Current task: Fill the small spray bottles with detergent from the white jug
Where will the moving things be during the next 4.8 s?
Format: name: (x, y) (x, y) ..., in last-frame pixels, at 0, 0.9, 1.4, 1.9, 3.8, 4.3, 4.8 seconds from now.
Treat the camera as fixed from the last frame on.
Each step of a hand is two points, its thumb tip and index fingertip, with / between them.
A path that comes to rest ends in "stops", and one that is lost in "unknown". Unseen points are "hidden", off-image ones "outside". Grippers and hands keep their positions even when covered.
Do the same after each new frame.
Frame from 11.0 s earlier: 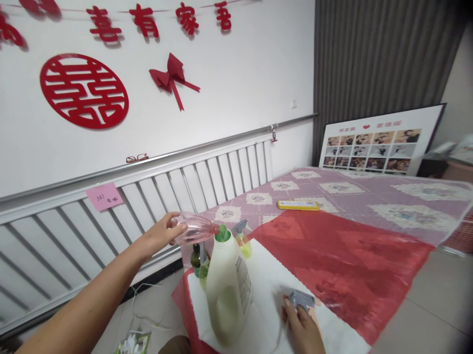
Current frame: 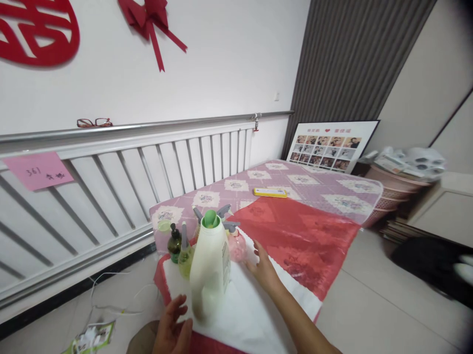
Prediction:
white detergent jug with green spout: (210, 269) (213, 266) (213, 266) (279, 291) (288, 277) stops
left hand: (192, 310)/(182, 298) (214, 283)/(207, 277) (226, 303)/(220, 291) (244, 340)/(245, 328) unknown
right hand: (244, 258)/(253, 239) (216, 313)/(210, 292) (219, 297)/(209, 291) (287, 316)/(285, 305) unknown

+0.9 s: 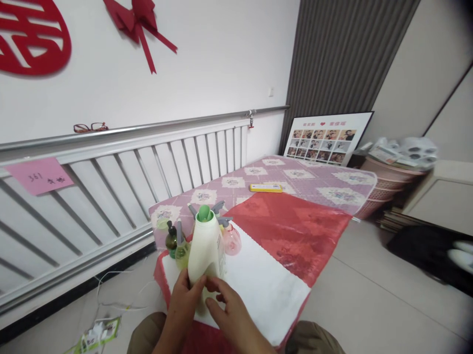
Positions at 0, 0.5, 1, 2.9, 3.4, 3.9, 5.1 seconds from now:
white detergent jug with green spout: (206, 258) (205, 257) (265, 277) (272, 263) stops
left hand: (206, 272)/(202, 268) (216, 288)/(212, 280) (234, 321)/(236, 312) unknown
right hand: (209, 299)/(203, 280) (210, 284)/(202, 279) (272, 298)/(271, 289) unknown

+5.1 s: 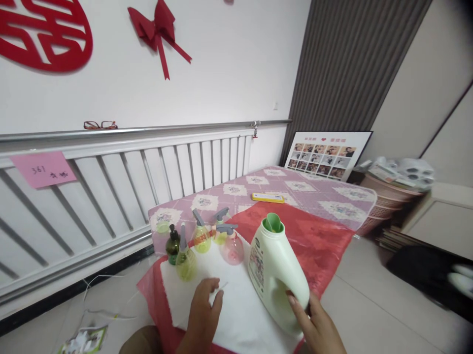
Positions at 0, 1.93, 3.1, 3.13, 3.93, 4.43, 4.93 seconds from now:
clear pink spray bottle: (232, 250) (211, 308) (216, 308) (216, 308) (216, 308) (223, 299) (219, 297)
gray spray head with tube: (227, 229) (209, 280) (215, 261) stops
white detergent jug with green spout: (276, 275) (276, 272) (276, 272) (276, 272) (275, 274) (281, 275) (304, 309)
right hand: (289, 297)/(289, 292) (213, 299)/(212, 276) (226, 262)/(215, 251) (228, 265)/(216, 253) (285, 293)/(289, 286) (294, 278)/(297, 273) (315, 298)/(307, 284)

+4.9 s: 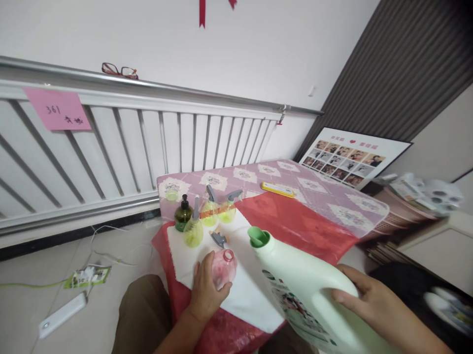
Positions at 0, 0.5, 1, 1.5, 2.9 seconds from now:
white detergent jug with green spout: (314, 297) (310, 295) (305, 293) (306, 292) (303, 283)

